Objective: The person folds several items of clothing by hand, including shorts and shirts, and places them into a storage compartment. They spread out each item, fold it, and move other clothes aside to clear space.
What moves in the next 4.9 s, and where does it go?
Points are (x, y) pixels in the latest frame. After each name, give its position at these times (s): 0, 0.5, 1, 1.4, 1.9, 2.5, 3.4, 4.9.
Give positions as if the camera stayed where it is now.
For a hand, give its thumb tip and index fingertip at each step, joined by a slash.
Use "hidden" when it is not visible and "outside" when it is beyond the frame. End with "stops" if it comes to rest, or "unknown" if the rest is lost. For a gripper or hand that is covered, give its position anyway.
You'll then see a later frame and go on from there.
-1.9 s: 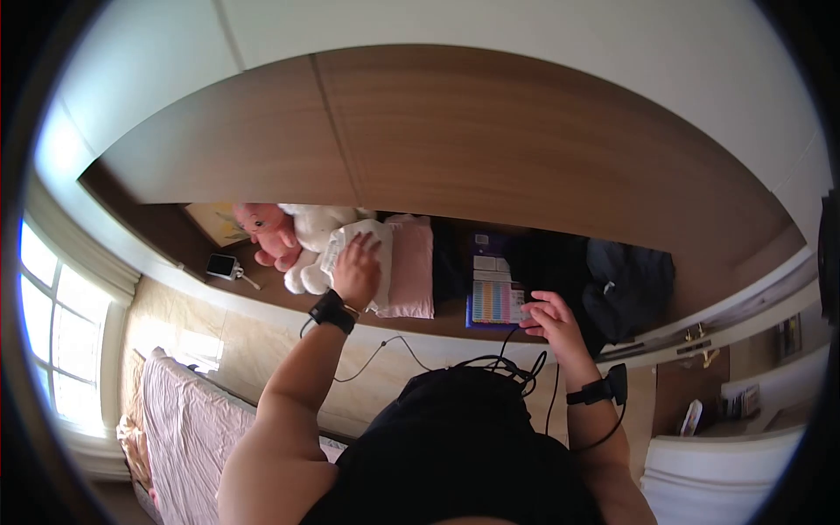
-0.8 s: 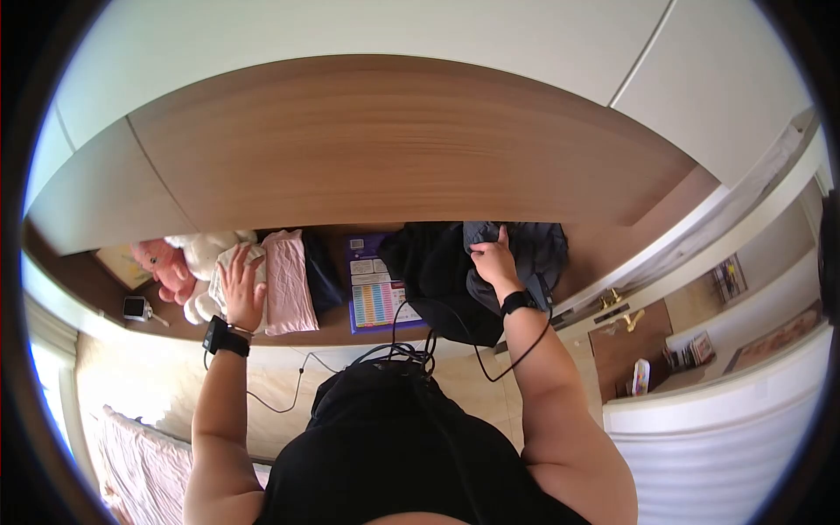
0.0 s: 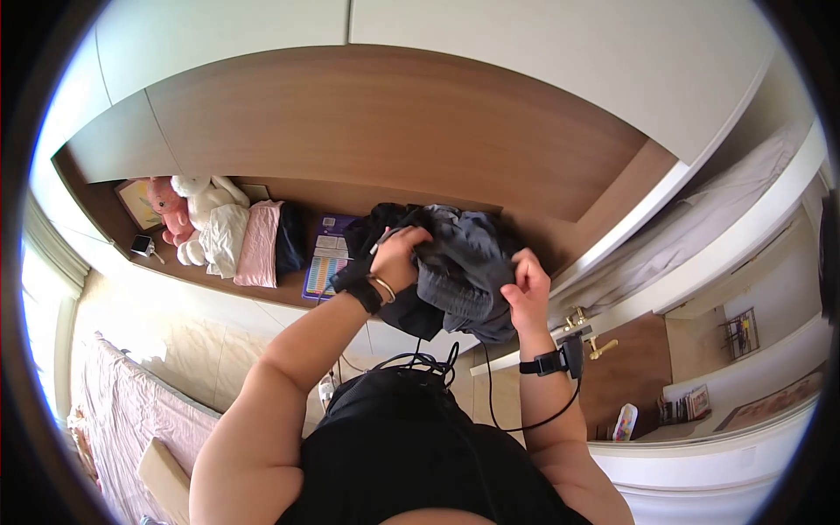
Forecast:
grey elastic-waist shorts: (465, 269) (435, 268) (292, 292) (272, 297) (235, 360) (161, 425) (150, 436) (150, 436)
dark grey shorts with white lace trim: hidden (462, 341) (470, 266) (466, 227) (431, 262) stops
left hand: (420, 261)/(427, 239) (405, 219)/(400, 187) (228, 249)/(235, 235) (224, 283)/(208, 267) (206, 336)/(190, 329) (197, 421)/(191, 407) (128, 404)/(129, 400) (138, 382)/(138, 380)
right hand: (497, 289)/(520, 284) (519, 247)/(517, 228) (462, 283)/(463, 277) (444, 266)/(445, 255) (318, 343)/(295, 325) (180, 335)/(176, 341) (226, 333)/(245, 313) (160, 343)/(150, 326)

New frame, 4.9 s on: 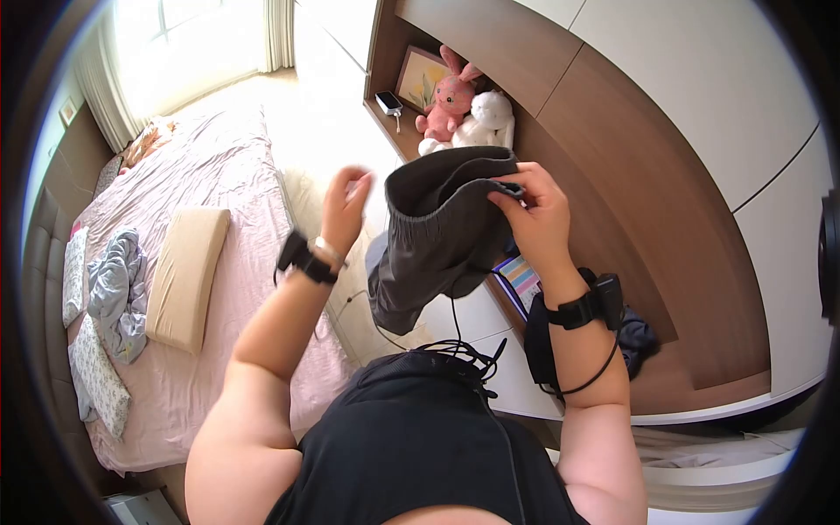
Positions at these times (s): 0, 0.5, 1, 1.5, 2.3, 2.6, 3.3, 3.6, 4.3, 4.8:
grey elastic-waist shorts: (440, 236) (507, 242) (528, 274) (505, 265) (396, 212) (414, 267) (448, 246) (471, 277) (508, 306) (518, 293)
left hand: (372, 180)/(368, 178) (415, 253)/(428, 254) (421, 281)/(436, 226) (438, 286)/(452, 270) (341, 181)/(365, 173) (311, 174)/(341, 168) (360, 196)/(362, 192) (348, 250)/(371, 195) (418, 278)/(433, 294) (480, 268)/(484, 260)
right hand: (490, 198)/(498, 181) (570, 240)/(585, 223) (602, 292)/(615, 278) (564, 236)/(562, 219) (496, 263)/(503, 236) (531, 267)/(481, 254) (498, 259)/(501, 248) (520, 325)/(534, 274) (547, 314)/(542, 278) (558, 302)/(580, 278)

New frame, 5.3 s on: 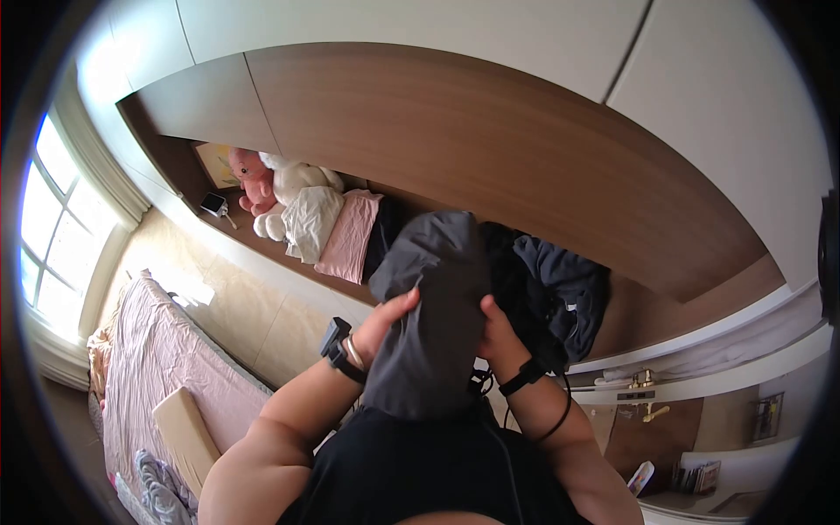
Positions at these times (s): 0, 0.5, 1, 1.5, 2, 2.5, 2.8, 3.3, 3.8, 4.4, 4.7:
grey elastic-waist shorts: (430, 312) (405, 277) (405, 243) (405, 249) (399, 237) stops
dark grey shorts with white lace trim: (568, 289) (568, 289) (568, 289) (568, 289) (568, 289) (574, 302) (602, 319) (558, 371) (438, 364) (243, 347) (176, 322)
left hand: (412, 294)/(436, 289) (374, 282)/(365, 249) (407, 255)/(407, 224) (434, 278)/(444, 249) (446, 255)/(442, 233) (563, 261)/(563, 244) (569, 298)/(587, 296) (525, 361)/(524, 331) (385, 358)/(394, 336) (237, 295)/(244, 267) (205, 261)/(189, 237)
right hand: (483, 295)/(442, 288) (455, 276)/(456, 271) (508, 313)/(510, 307) (529, 354)/(526, 349) (561, 379)/(556, 374) (586, 381)/(578, 374) (627, 357)/(598, 338) (572, 352)/(564, 298) (482, 391)/(489, 375) (324, 301)/(328, 277) (277, 245)/(248, 228)

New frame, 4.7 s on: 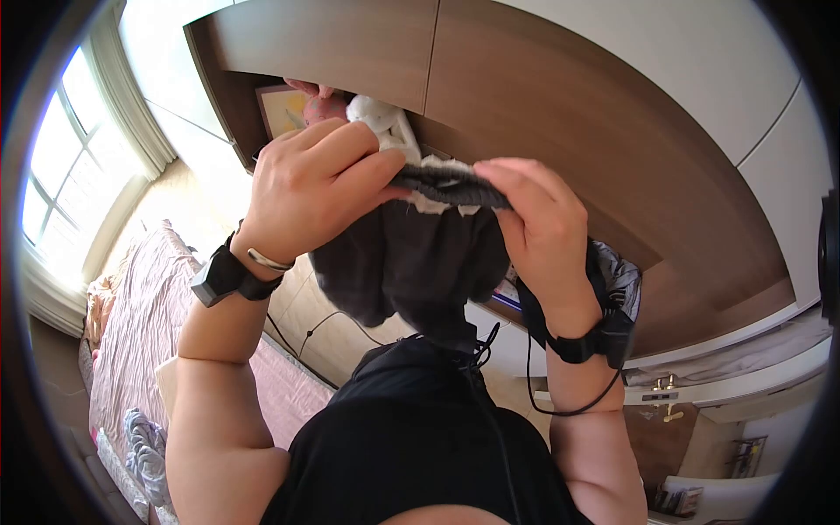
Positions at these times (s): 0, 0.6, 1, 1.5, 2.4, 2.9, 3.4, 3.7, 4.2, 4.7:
dark grey shorts with white lace trim: (413, 256) (398, 248) (409, 260) (420, 221) (417, 239) (449, 236) (412, 307) (445, 313) (483, 316) (488, 222)
left hand: (392, 194)/(389, 159) (380, 185)/(389, 172) (386, 199)/(409, 187) (382, 206)/(363, 155) (375, 278)/(385, 238) (439, 306)/(455, 249) (407, 270)/(432, 270) (433, 317)/(457, 305) (467, 327)/(479, 286) (477, 207)/(473, 185)
right hand: (497, 196)/(487, 170) (434, 208)/(424, 186) (438, 228)/(425, 221) (455, 180)/(453, 165) (445, 206)/(428, 196) (483, 192)/(463, 183) (455, 282)/(451, 231) (463, 318)/(446, 279) (523, 301)/(514, 279) (581, 355)/(580, 348)

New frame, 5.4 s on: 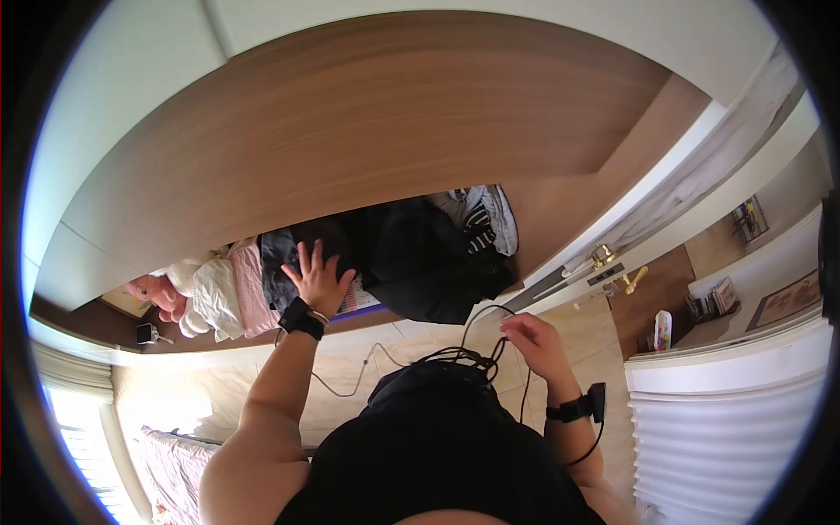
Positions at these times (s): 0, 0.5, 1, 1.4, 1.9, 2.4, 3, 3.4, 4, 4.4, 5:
black drawstring shorts: (424, 260) (421, 248) (413, 314) (371, 358) (259, 438) (192, 456) (153, 442) (131, 441) (173, 445) (175, 454) (194, 434)
left hand: (351, 278)/(337, 251) (371, 226)/(376, 229) (361, 307)/(397, 263) (332, 393)/(315, 376) (205, 458)/(217, 410) (132, 444)/(118, 418) (110, 425)/(95, 417) unknown
right hand: (511, 331)/(507, 325) (537, 288)/(529, 287) (464, 253)/(432, 266) (392, 365)/(347, 311) (250, 448)/(206, 442) (221, 448)/(175, 406) (185, 470)/(164, 474) (199, 458)/(165, 436) (175, 393)/(173, 381) (163, 372)/(148, 352) (139, 347)/(158, 346)

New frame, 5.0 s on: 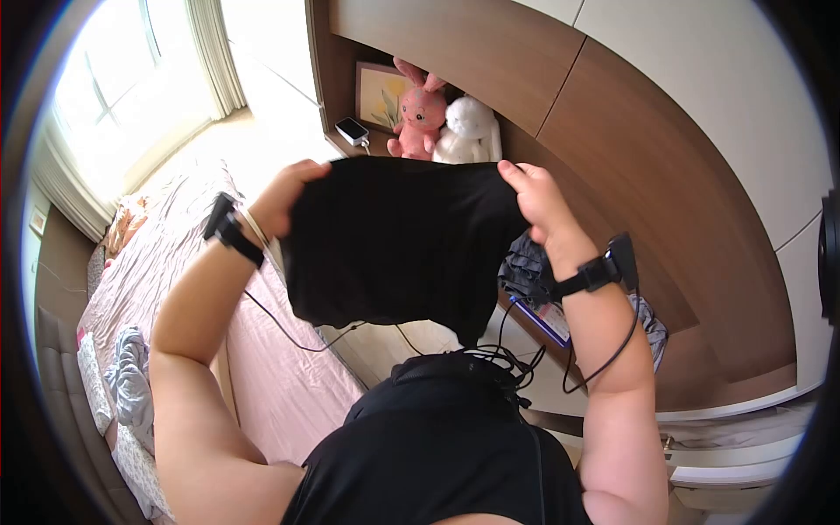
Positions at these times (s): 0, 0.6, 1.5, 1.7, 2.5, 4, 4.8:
black drawstring shorts: (400, 239) (405, 285) (442, 206) (431, 204) (454, 252) (544, 316) (531, 337)
left hand: (329, 165)/(331, 170) (392, 219)/(402, 209) (426, 116)/(426, 88) (426, 146)/(432, 108) (429, 221)/(458, 206) (505, 253)/(537, 254) (491, 302)/(537, 302)
right hand: (501, 159)/(491, 175) (410, 254)/(409, 220) (513, 159)/(513, 137) (504, 160)/(503, 138) (471, 205)/(469, 173) (595, 321)/(514, 312) (563, 341)/(551, 314)

